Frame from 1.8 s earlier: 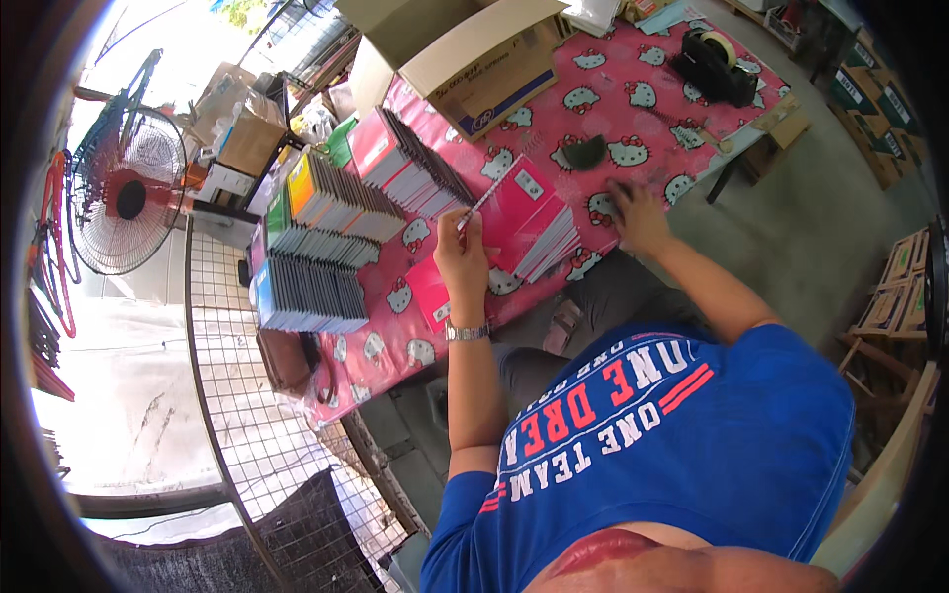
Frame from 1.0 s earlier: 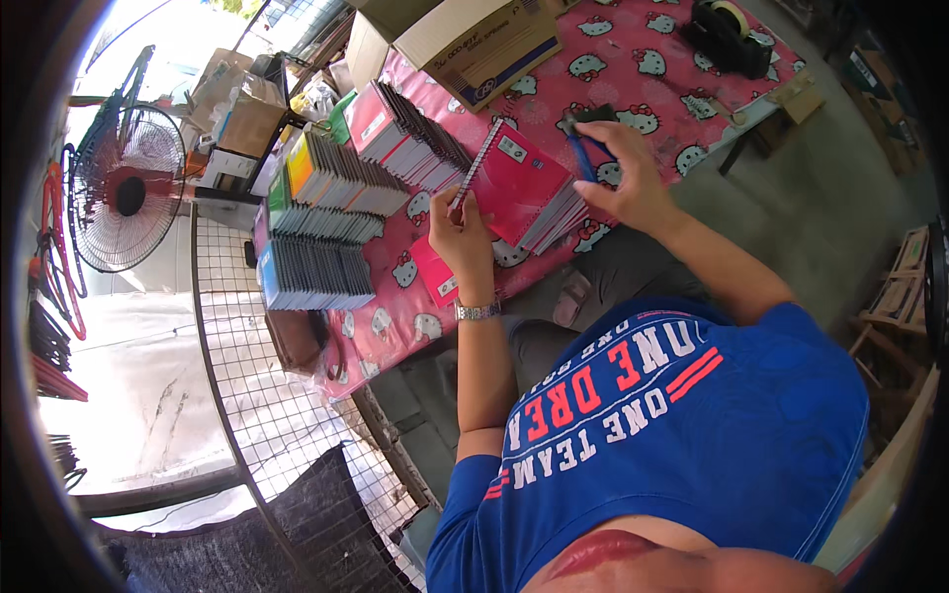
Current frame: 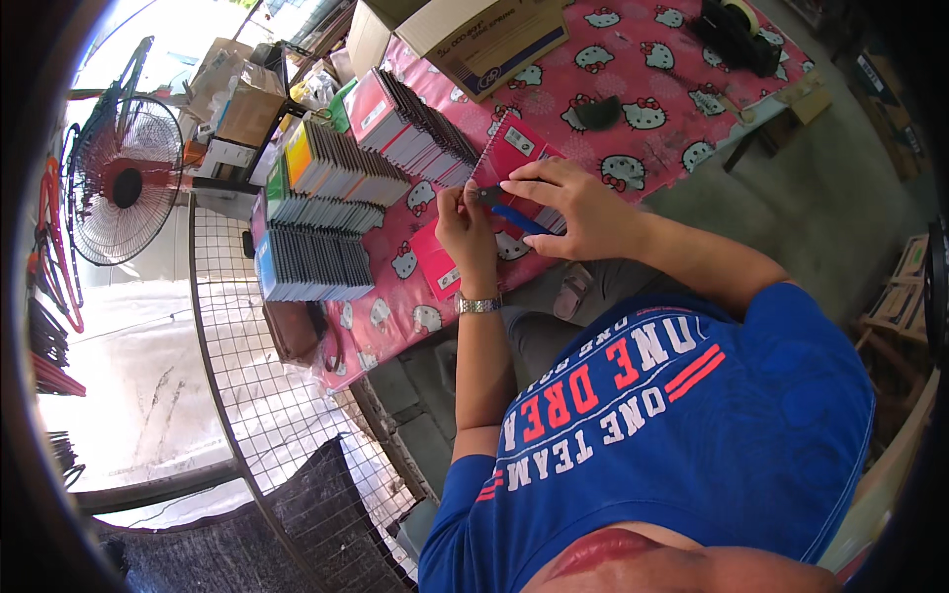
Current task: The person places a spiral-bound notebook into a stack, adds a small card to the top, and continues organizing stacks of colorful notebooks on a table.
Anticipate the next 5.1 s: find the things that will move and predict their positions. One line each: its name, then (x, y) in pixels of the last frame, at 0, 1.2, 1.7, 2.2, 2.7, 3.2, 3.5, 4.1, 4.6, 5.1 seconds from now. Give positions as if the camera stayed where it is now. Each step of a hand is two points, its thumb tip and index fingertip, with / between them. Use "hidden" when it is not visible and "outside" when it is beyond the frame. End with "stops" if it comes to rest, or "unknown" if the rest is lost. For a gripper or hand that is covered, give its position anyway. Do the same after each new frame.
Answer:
pink spiral notebook: (504, 159) (509, 170) (486, 180) (432, 251) (440, 238) stops
blue-handled pliers: (509, 211) (505, 222) (503, 224) (642, 161) stops
left hand: (476, 190)/(471, 189) (469, 198)/(466, 191) (453, 217)/(448, 207) (429, 284)/(418, 288) (545, 218)/(541, 198) (516, 177)/(506, 164) (522, 175)/(509, 166) (524, 173)/(512, 166) (537, 173)/(528, 153) (517, 179)/(511, 166)
right hand: (534, 239)/(508, 185) (529, 250)/(501, 200) (529, 234)/(504, 220) (658, 105)/(666, 87) (689, 65)/(684, 52) (559, 155)/(547, 141) (565, 146)/(546, 145) (573, 127)/(544, 127) (548, 156)/(537, 128) (576, 127)/(585, 103)

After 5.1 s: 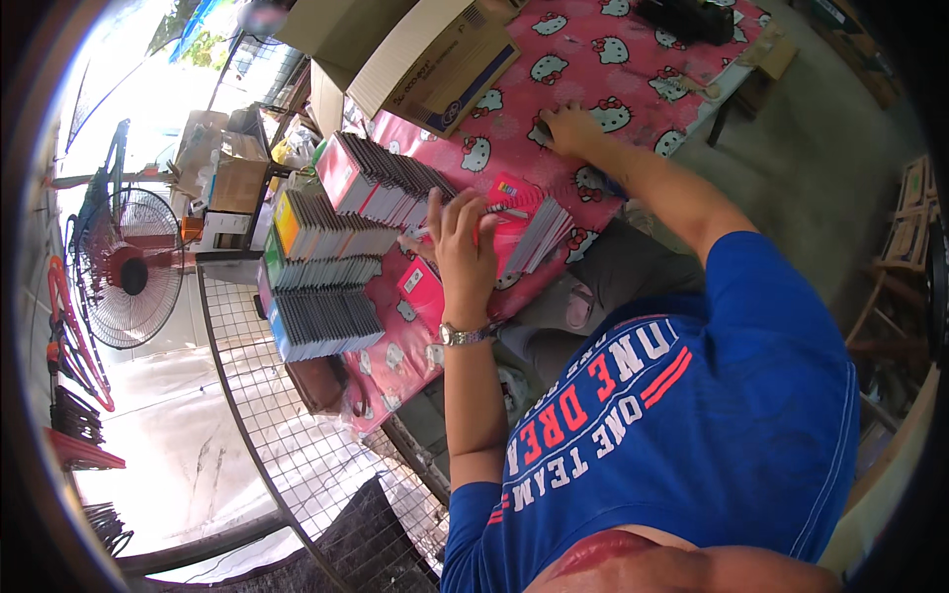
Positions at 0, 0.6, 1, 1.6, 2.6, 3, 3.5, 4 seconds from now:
pink spiral notebook: (497, 234) (495, 231) (498, 227) (497, 224) (447, 205) (420, 307) (416, 300) (416, 300)
blue-handled pliers: (611, 184) (611, 184) (611, 184) (611, 184) (487, 269) (591, 175) (598, 183) (598, 183)
dark green rubber pad: (546, 129) (493, 170) (476, 173) (524, 129) (568, 133) stops
left hand: (489, 214)/(480, 203) (468, 228)/(452, 212) (466, 225)/(456, 214) (466, 216)/(454, 206) (447, 242)/(438, 228) (389, 270)/(384, 266) (526, 242)/(511, 223) (484, 208)/(473, 196)
right hand: (545, 142)/(550, 115) (507, 175)/(462, 183) (483, 168)/(445, 183) (529, 154)/(517, 132) (499, 263)/(480, 255) (592, 183)/(589, 157) (590, 105)/(570, 86) (513, 179)/(491, 177)

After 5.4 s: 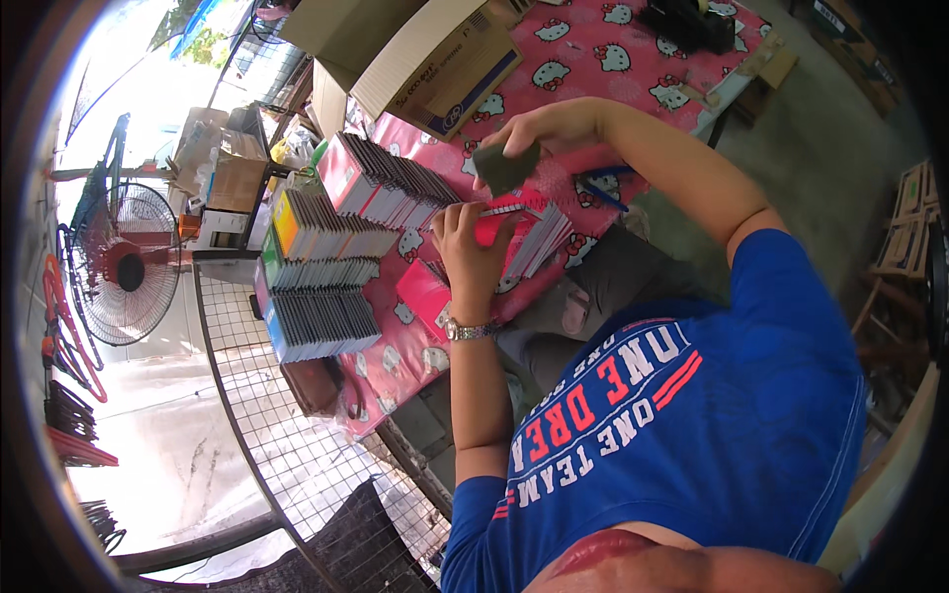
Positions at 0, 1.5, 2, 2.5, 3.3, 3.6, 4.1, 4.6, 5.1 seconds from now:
pink spiral notebook: (497, 230) (498, 216) (491, 213) (488, 226) (490, 233) (501, 245) (490, 213) (490, 196) (427, 298)
blue-handled pliers: (599, 185) (599, 185) (599, 185) (599, 185) (599, 185) (593, 186) (584, 188) (487, 255) (593, 177)
dark green rubber pad: (506, 165) (467, 181) (564, 130) stops
left hand: (509, 218)/(485, 206) (470, 222)/(458, 208) (470, 220)/(461, 218) (471, 223)/(465, 221) (475, 225)/(462, 224) (477, 227)/(456, 223) (460, 229)/(460, 231) (467, 241)/(464, 234) (420, 327)/(422, 328)
right hand: (505, 154)/(483, 182) (462, 149)/(444, 183) (473, 152)/(472, 153) (489, 215)/(484, 200) (486, 218)/(489, 205) (494, 236)/(489, 219) (593, 195)/(585, 168) (514, 258)/(487, 227) (598, 175)/(592, 156)

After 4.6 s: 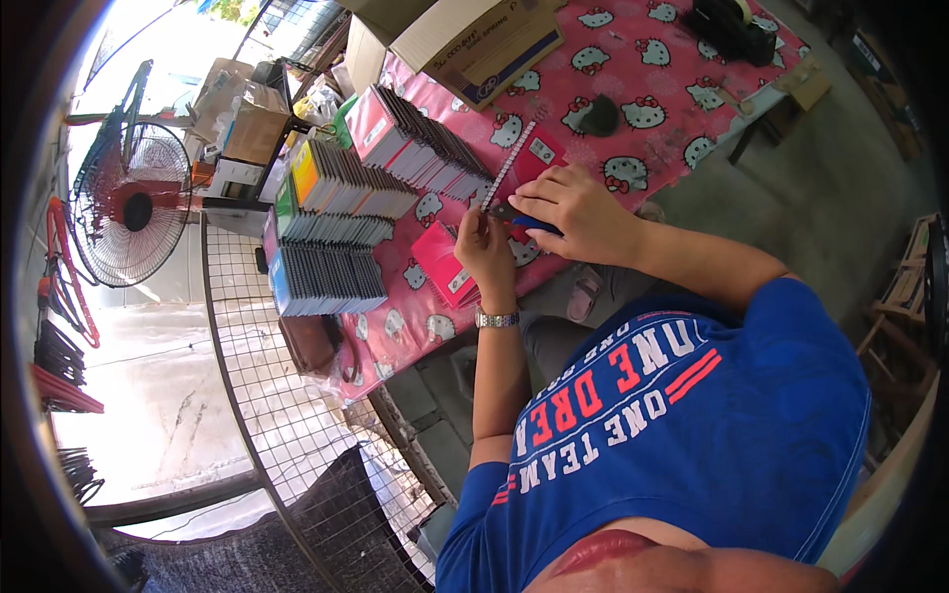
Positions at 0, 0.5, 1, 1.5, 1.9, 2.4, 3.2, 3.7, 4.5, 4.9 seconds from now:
pink spiral notebook: (522, 166) (442, 265) stops
pink spiral notebook: hidden (535, 195) (535, 195) (527, 210) (525, 222) (528, 211) (520, 214) (526, 209) (530, 214) (528, 206)
blue-handled pliers: (522, 218) (627, 165) (643, 166) stops
dark green rubber pad: (599, 116) (599, 116) (599, 116) (599, 116) (599, 116) (599, 116) (599, 116) (599, 116) (550, 157) (513, 172)
bundle of black spiral coils: (713, 34) (713, 34) (713, 34) (725, 27) (712, 28) (693, 64) (682, 67) stops
left hand: (490, 211)/(488, 205) (429, 294)/(432, 296) (549, 214)/(538, 200) (521, 213)/(522, 188) (521, 218)/(516, 197) (525, 206)/(518, 189) (526, 204)/(516, 193) (535, 203)/(522, 182) (530, 208)/(509, 188) (498, 210)/(485, 196)
right hand: (538, 232)/(515, 197) (627, 165)/(623, 146) (702, 66)/(711, 53) (700, 63)/(703, 45) (701, 60)/(712, 31) (664, 63)/(657, 53) (547, 188)/(526, 190) (542, 177)/(515, 154) (552, 172)/(526, 176) (533, 176)/(506, 177)

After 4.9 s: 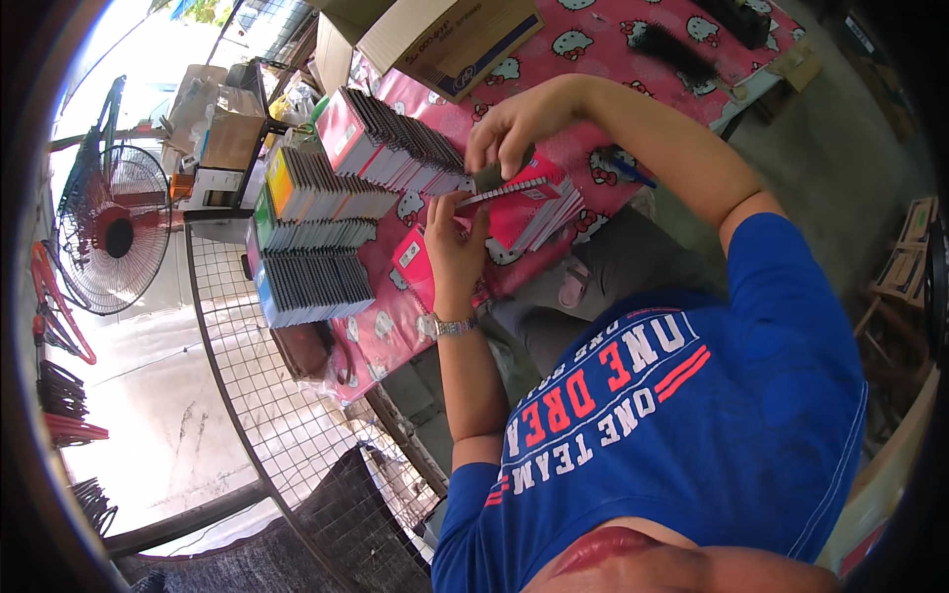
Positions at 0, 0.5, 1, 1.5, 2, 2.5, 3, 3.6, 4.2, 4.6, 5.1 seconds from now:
pink spiral notebook: (512, 205) (509, 205) (507, 187) (475, 189) (484, 174) (433, 210) (431, 263) (420, 269) stops
blue-handled pliers: (627, 168) (627, 168) (627, 168) (522, 171) (508, 222) (537, 182) (624, 163) stops
dark green rubber pad: (494, 173) (482, 169) (579, 107) (577, 106) (577, 106) (577, 106) (577, 106) (577, 106) (577, 106) (577, 106) (554, 105)
left hand: (481, 211)/(467, 197) (483, 210)/(469, 195) (464, 199)/(460, 195) (455, 205)/(449, 201) (465, 209)/(462, 208) (417, 237)/(407, 226) (423, 236)/(401, 218) (515, 213)/(514, 193) (507, 178)/(492, 173) (521, 183)/(510, 162) (504, 193)/(489, 177)
right hand: (515, 175)/(487, 176) (502, 183)/(475, 189) (601, 151)/(590, 109) (533, 195)/(530, 141) (525, 239)/(503, 194) (540, 203)/(521, 169) (652, 61)/(656, 43) (600, 81)/(586, 71) (547, 155)/(522, 150) (536, 162)/(513, 142) (559, 121)/(545, 99)

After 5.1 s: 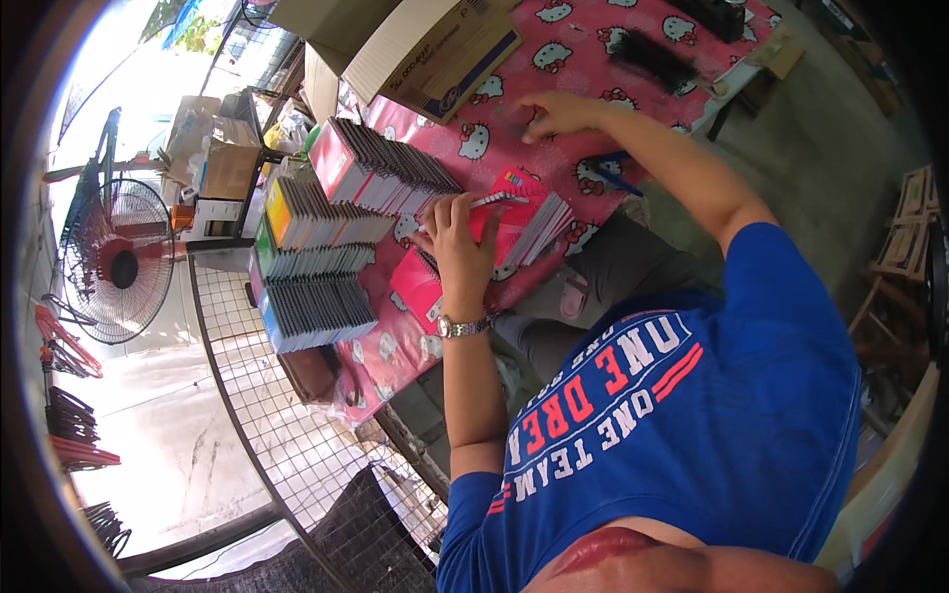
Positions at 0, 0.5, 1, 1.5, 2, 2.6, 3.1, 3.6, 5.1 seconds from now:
pink spiral notebook: (497, 219) (502, 223) (501, 213) (501, 200) (495, 192) (485, 183) (422, 292) stops
blue-handled pliers: (608, 169) (608, 169) (608, 169) (608, 169) (567, 181) (489, 231) (589, 181) (598, 175) (598, 175)
dark green rubber pad: (537, 119) (512, 161) (481, 175) (563, 118) (569, 119) (569, 119) (569, 119) (569, 119) (556, 112)
left hand: (492, 210)/(477, 195) (486, 214)/(470, 198) (478, 212)/(464, 196) (468, 205)/(460, 199) (468, 211)/(451, 202) (461, 218)/(456, 206) (421, 329)/(412, 331) (532, 232)/(521, 210) (518, 207)/(504, 194)
right hand: (543, 134)/(528, 113) (528, 169)/(484, 178) (505, 167)/(466, 178) (581, 146)/(566, 116) (572, 193)/(559, 154) (506, 241)/(486, 222) (595, 175)/(584, 158) (613, 67)/(604, 60) (542, 114)/(555, 92)

